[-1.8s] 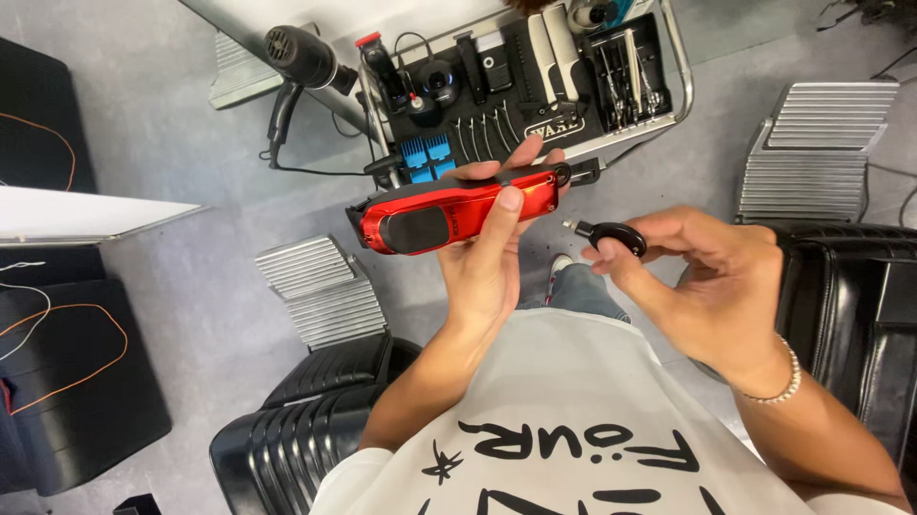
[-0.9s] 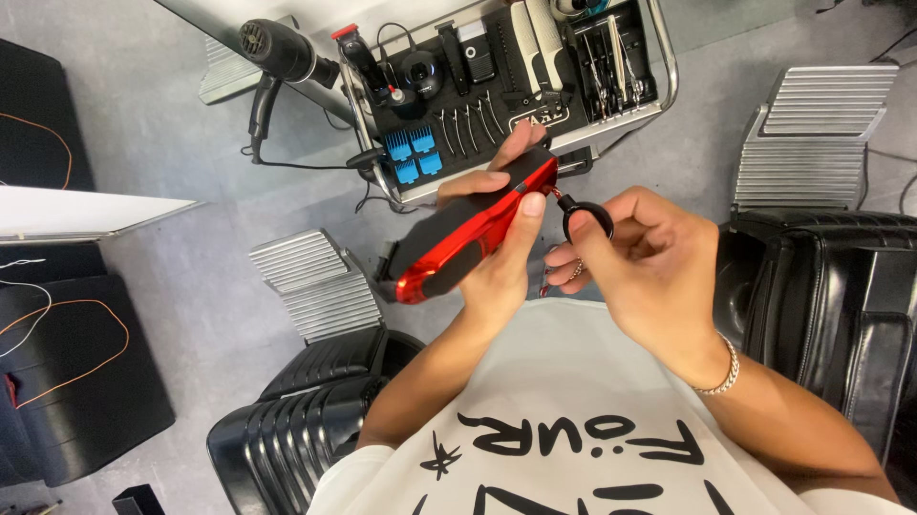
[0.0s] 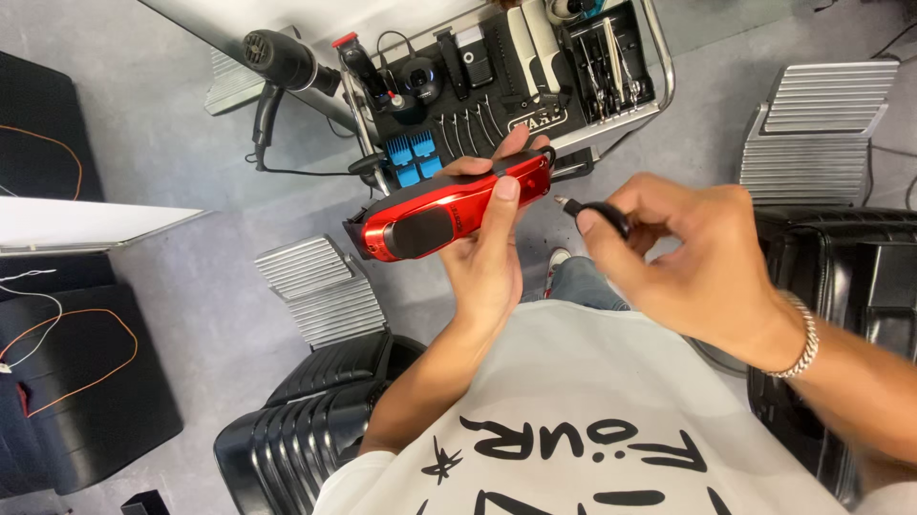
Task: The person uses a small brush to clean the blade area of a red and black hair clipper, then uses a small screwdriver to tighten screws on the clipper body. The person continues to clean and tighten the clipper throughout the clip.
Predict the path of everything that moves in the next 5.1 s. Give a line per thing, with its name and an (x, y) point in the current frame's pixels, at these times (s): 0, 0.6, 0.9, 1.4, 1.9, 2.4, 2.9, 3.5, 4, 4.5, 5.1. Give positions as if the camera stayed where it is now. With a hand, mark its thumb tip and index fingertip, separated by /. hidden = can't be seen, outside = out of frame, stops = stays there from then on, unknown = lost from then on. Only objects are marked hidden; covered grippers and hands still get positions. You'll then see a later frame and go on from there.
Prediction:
red and black hair clipper: (453, 207) (449, 212) (449, 214) (461, 223) (458, 208) (451, 202) (453, 207) (460, 217) (451, 192) (440, 194) (445, 200)
small black round-handled screwdriver: (593, 216) (571, 216) (569, 216) (567, 203) (569, 207) (576, 213) (561, 208) (571, 199) (567, 206) (560, 209) (553, 212)
left hand: (508, 185)/(489, 164) (504, 188)/(482, 168) (501, 189)/(477, 172) (520, 191)/(488, 179) (520, 184)/(499, 167) (498, 178)/(484, 157) (504, 183)/(482, 172) (519, 185)/(490, 179) (509, 170)/(492, 153) (484, 169)/(472, 151) (497, 178)/(478, 157)
right hand: (586, 222)/(604, 234) (566, 211)/(576, 243) (563, 208)/(571, 243) (554, 202)/(560, 210) (591, 229)/(600, 210) (574, 202)/(585, 238) (568, 198)/(570, 240) (557, 196)/(567, 219) (589, 228)/(588, 203) (558, 208)/(551, 220) (553, 205)/(546, 225)

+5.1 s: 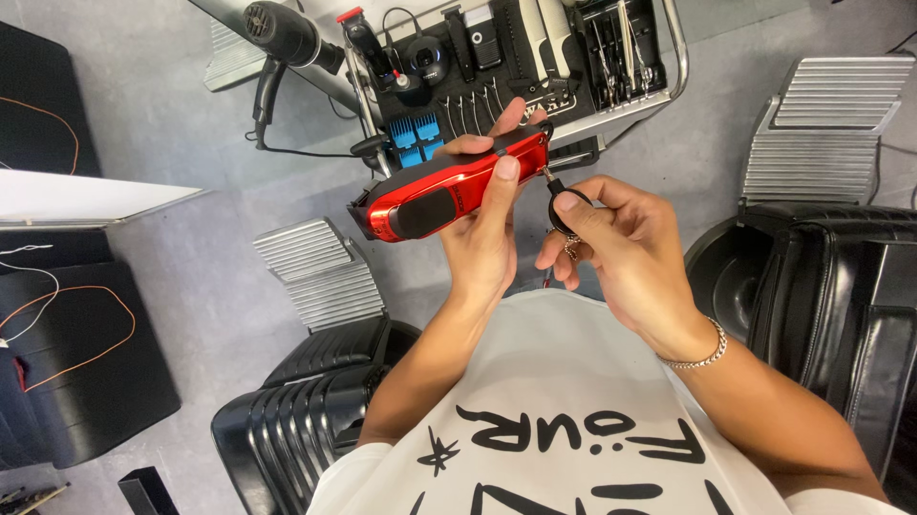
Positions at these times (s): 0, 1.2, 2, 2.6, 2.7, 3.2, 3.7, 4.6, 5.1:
red and black hair clipper: (453, 186) (466, 184) (471, 178) (474, 188) (476, 194) (472, 185) (465, 181) (471, 191) (471, 179)
small black round-handled screwdriver: (565, 203) (593, 201) (582, 209) (578, 205) (575, 202) (578, 194) (572, 213) (584, 197) (578, 198)
left hand: (508, 165)/(489, 142) (524, 166)/(508, 145) (520, 163)/(509, 141) (530, 171)/(511, 157) (537, 176)/(515, 162) (535, 166)/(513, 149) (510, 163)/(501, 145) (535, 170)/(513, 155) (522, 166)/(513, 148)
right hand: (565, 196)/(556, 216) (597, 211)/(598, 183) (584, 200)/(580, 227) (583, 194)/(576, 219) (580, 194)/(573, 218) (603, 217)/(589, 183) (567, 209)/(566, 224) (572, 201)/(586, 208) (610, 213)/(588, 187)

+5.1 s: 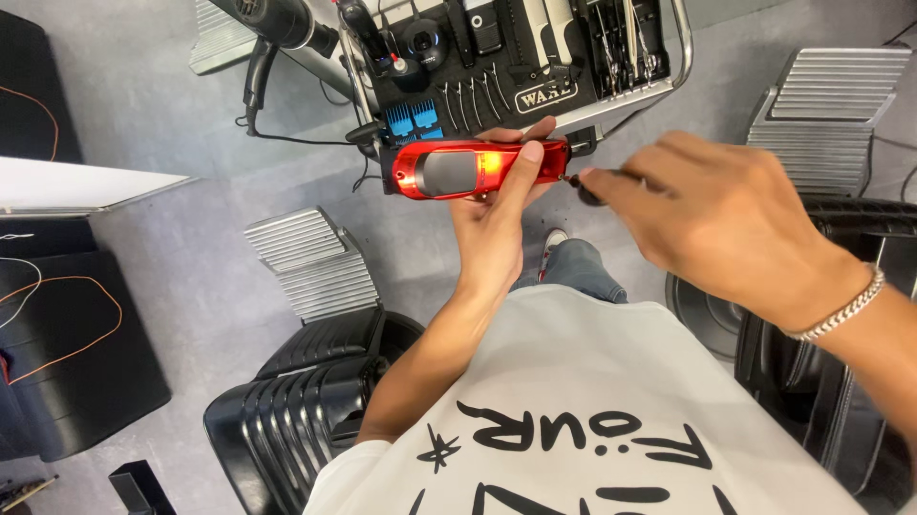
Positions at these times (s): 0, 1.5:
right hand: (621, 202)/(599, 175) (591, 188)/(600, 209)

